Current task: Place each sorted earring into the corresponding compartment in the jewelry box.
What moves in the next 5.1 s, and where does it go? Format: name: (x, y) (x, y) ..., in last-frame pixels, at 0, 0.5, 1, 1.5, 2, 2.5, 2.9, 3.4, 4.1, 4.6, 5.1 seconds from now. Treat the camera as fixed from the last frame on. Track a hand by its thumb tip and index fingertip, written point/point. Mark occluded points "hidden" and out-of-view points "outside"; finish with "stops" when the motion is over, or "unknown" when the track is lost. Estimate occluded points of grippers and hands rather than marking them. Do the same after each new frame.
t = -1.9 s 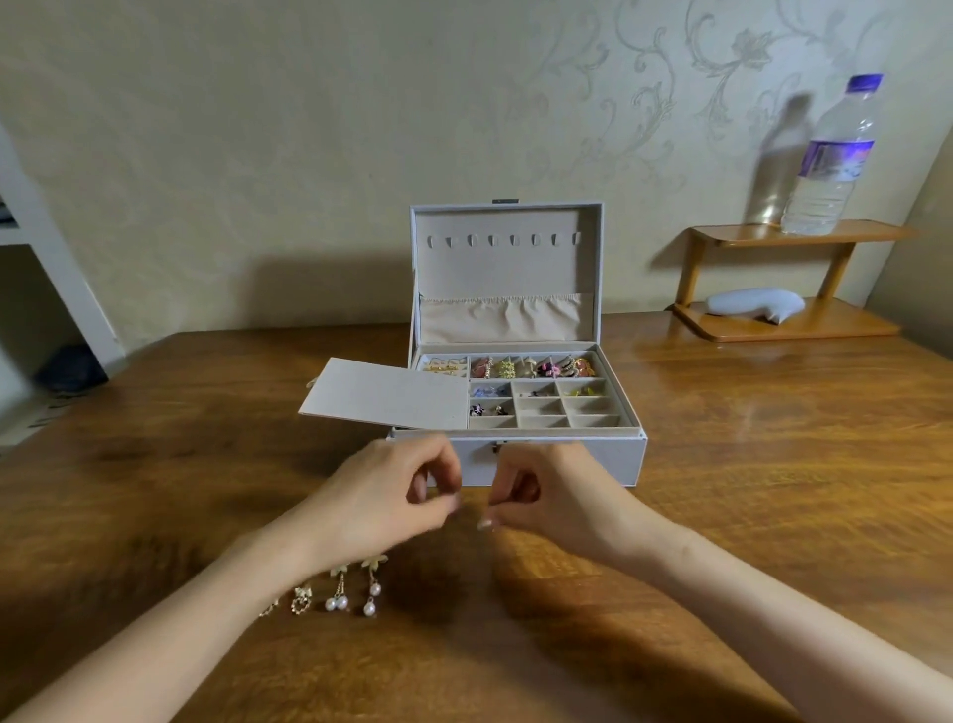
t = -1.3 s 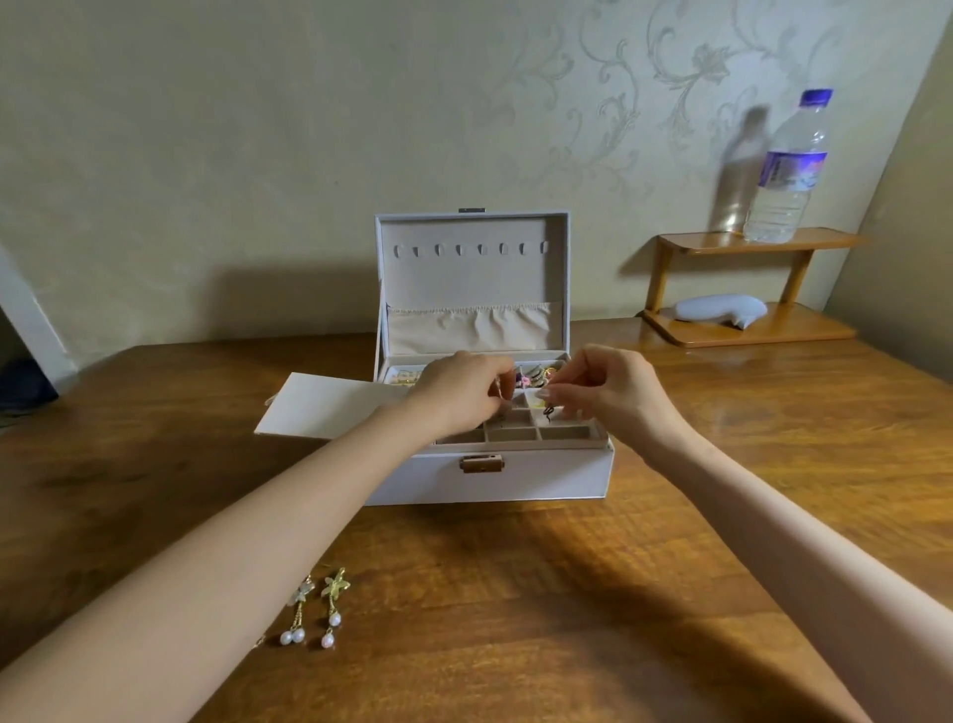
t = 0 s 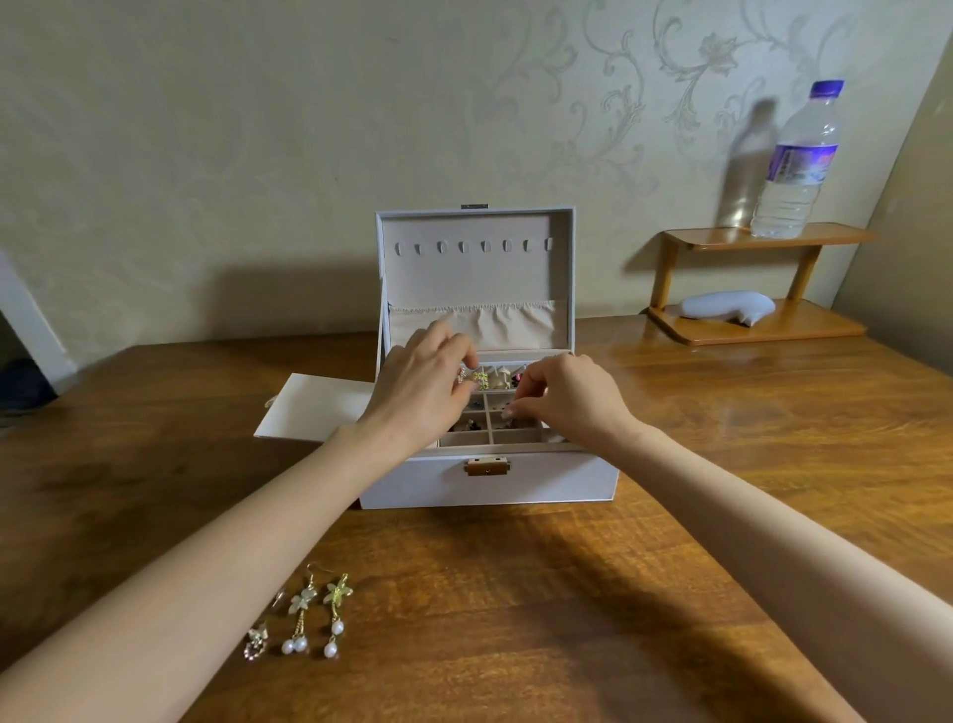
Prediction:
flower earring with twin pearls: (299, 619) (299, 619) (299, 619) (299, 619) (296, 625) (300, 623) (319, 606) (458, 414) (564, 394) (560, 419) (563, 421)
gold flower pearl drop earring: (335, 614) (335, 614) (335, 614) (332, 619) (344, 614) (369, 603) (412, 561) (508, 433) (598, 373) (590, 380) (585, 385)
left hand: (478, 373)/(475, 360) (429, 420)/(436, 402) (331, 566)/(331, 561) (331, 547)/(330, 550) (334, 573)/(331, 549) (355, 560)/(346, 556) (368, 551)/(362, 552) (475, 387)/(464, 385) (572, 374)/(568, 368) (555, 401)/(545, 392) (524, 375)/(543, 380)
right hand: (504, 406)/(519, 405) (491, 414)/(493, 416) (362, 562)/(346, 549) (346, 584)/(336, 573) (361, 584)/(362, 576) (390, 563)/(393, 562) (409, 518)/(418, 517) (503, 404)/(514, 407) (592, 347)/(601, 349) (585, 360)/(591, 362) (577, 364)/(585, 366)

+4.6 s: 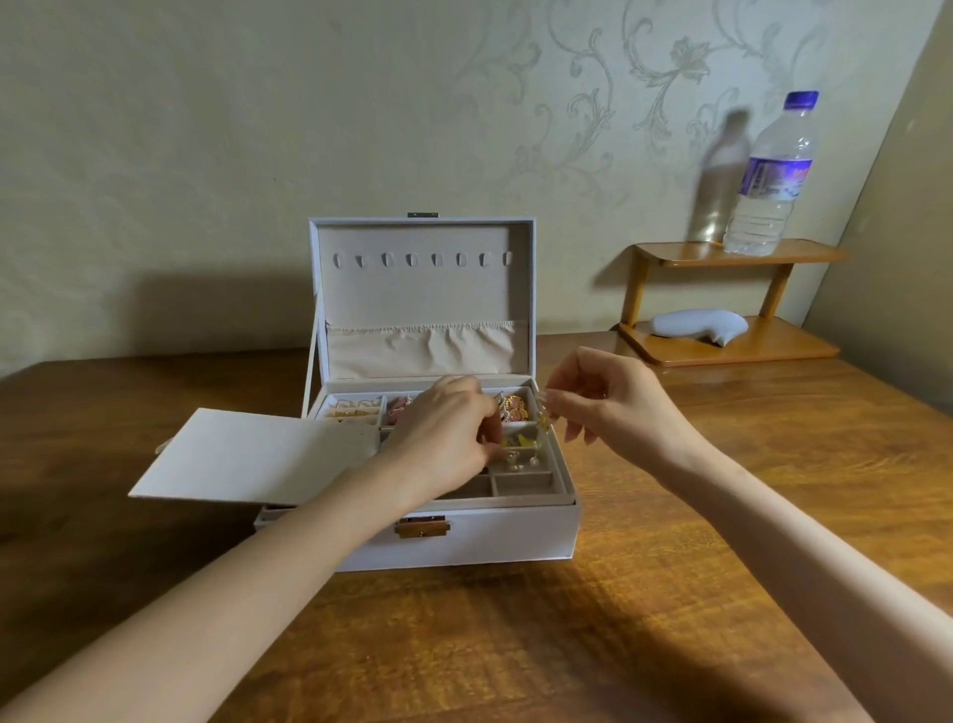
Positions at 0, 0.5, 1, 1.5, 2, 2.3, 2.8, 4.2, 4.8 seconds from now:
gold flower pearl drop earring: (545, 422) (539, 427) (520, 458) stops
pink star earring: hidden hidden hidden hidden (81, 681) (81, 681) (104, 671) hidden (391, 498)
pink star earring: (141, 665) (141, 665) (141, 665) (141, 665) (141, 665) (141, 665) (148, 664) (413, 449) (401, 495)
left hand: (509, 440)/(498, 430) (472, 411)/(494, 417) (451, 413)/(469, 418) (415, 424)/(437, 429) (276, 536)/(276, 535) (144, 615)/(138, 608) (151, 641)/(126, 648) (394, 464)/(406, 467) (340, 415)/(335, 395)
right hand: (540, 396)/(547, 399) (532, 399)/(540, 403) (496, 438)/(503, 439) (510, 420)/(507, 416) (379, 532)/(369, 525) (220, 631)/(213, 612) (154, 650)/(153, 630) (419, 447)/(411, 445) (409, 481)/(390, 462)

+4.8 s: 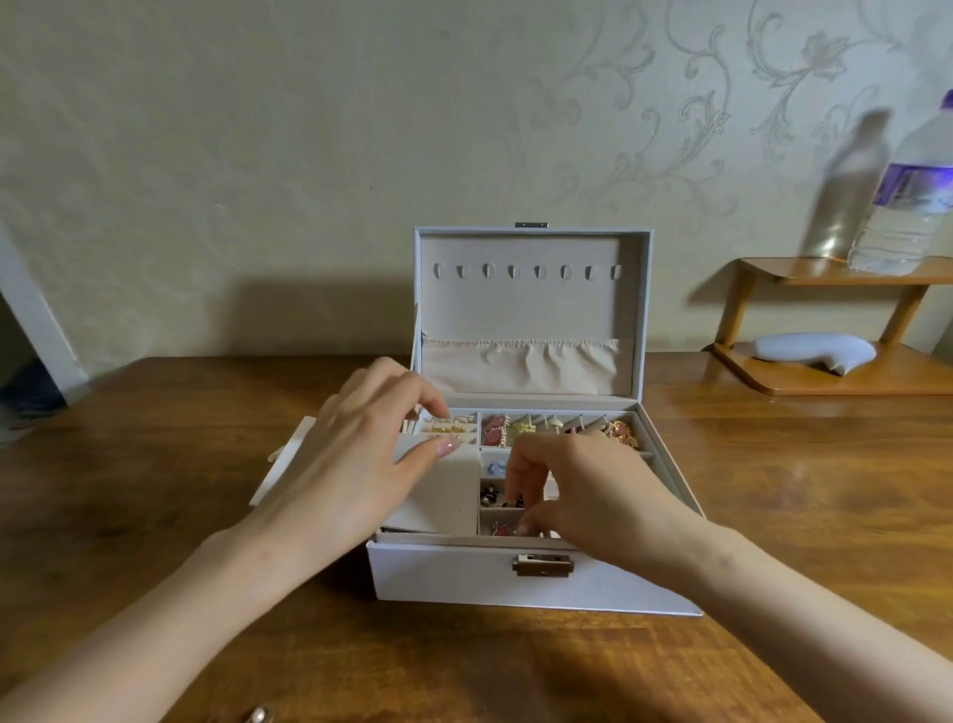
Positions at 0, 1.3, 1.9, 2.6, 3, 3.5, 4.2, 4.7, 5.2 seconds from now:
pearl stud earring: hidden outside (361, 606) (567, 523) (564, 528) stops
pearl stud earring: hidden outside (432, 554) (626, 475) (601, 505) (586, 534) stops
left hand: (460, 437)/(454, 415) (248, 709)/(239, 692) (396, 582)/(372, 585) (566, 490)/(561, 485) (561, 465)/(584, 440) (495, 488)/(499, 463) outside/(281, 695) outside (309, 717)/(288, 706)
right hand: (520, 511)/(504, 490) (239, 711)/(265, 682) (419, 553)/(438, 547) (620, 478)/(634, 473) (591, 502)/(597, 490) (571, 503)/(556, 464) outside/(315, 679) outside outside/(330, 718)

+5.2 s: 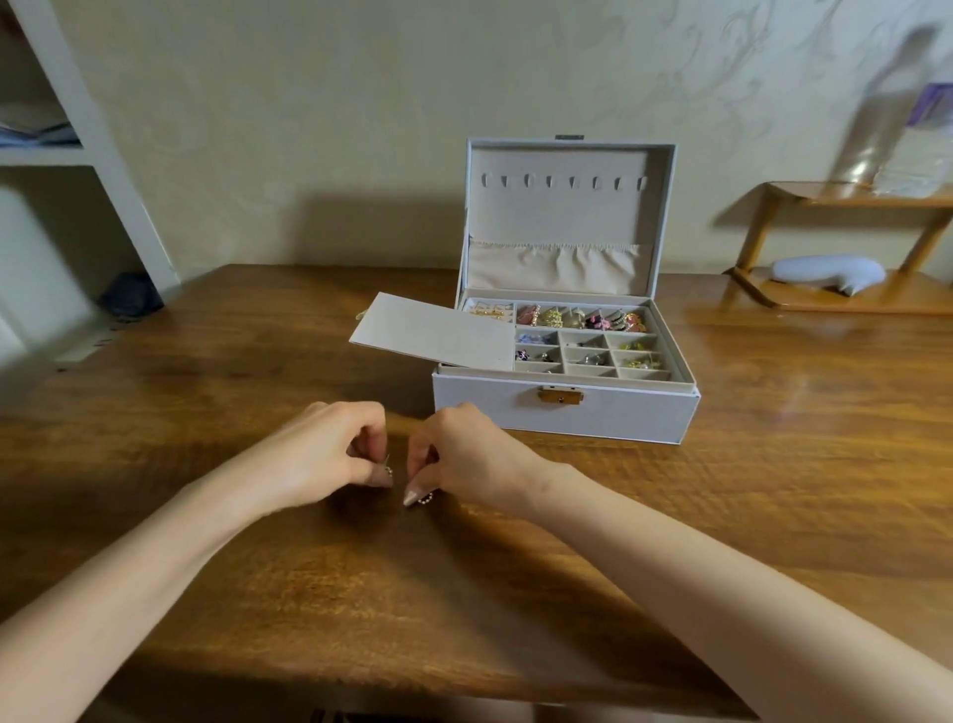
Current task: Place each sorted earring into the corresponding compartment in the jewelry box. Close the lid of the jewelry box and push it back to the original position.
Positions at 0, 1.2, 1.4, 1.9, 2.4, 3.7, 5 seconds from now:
beaded hoop bow earring: (386, 473) (638, 369) (646, 376) (639, 380) (639, 380) hidden hidden
beaded hoop bow earring: (424, 496) (666, 351) (667, 352) (676, 346) (656, 385) hidden hidden
left hand: (396, 473)/(385, 461) (647, 367)/(646, 361) (650, 379)/(659, 375) (649, 320)/(645, 307) (619, 300)/(618, 298) (500, 489)/(485, 399) (494, 341)/(465, 307)
right hand: (402, 491)/(409, 478) (664, 347)/(657, 338) (670, 350)/(664, 343) (671, 343)/(668, 336) (648, 374)/(636, 372) (658, 426)/(687, 342) (646, 356)/(652, 318)

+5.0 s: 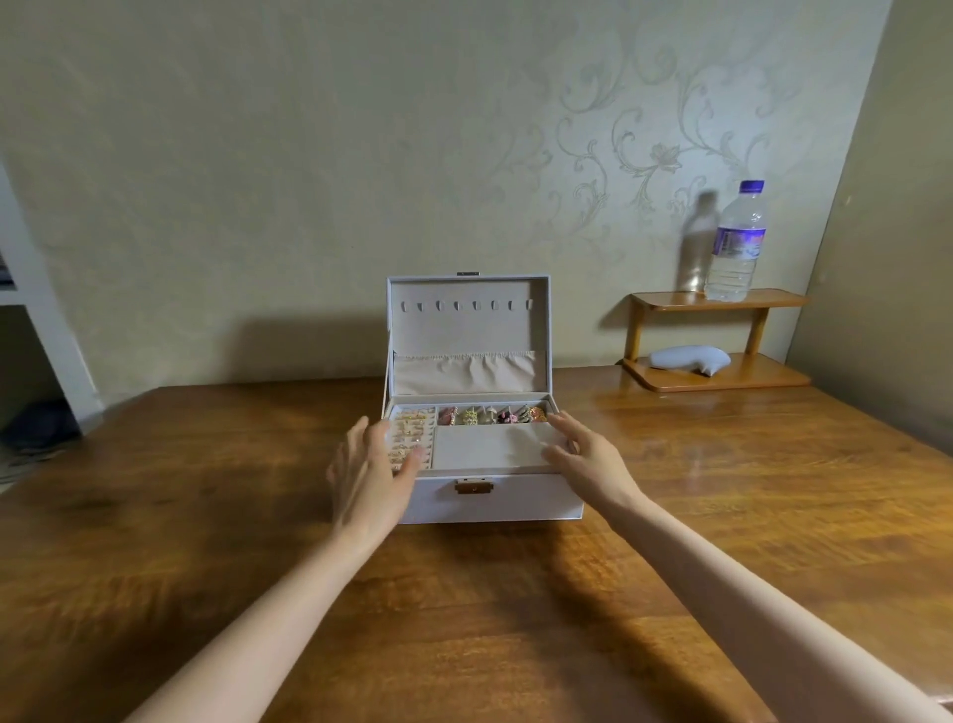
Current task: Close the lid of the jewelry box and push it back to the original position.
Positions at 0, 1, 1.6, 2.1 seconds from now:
white jewelry box: (472, 455) (473, 447) (471, 452) (477, 435)
left hand: (415, 443)/(388, 415) (338, 346)/(376, 356) (380, 425)/(381, 406) (391, 428)/(396, 432)
right hand: (543, 444)/(547, 411) (604, 340)/(568, 355) (557, 425)/(569, 405) (571, 422)/(567, 422)

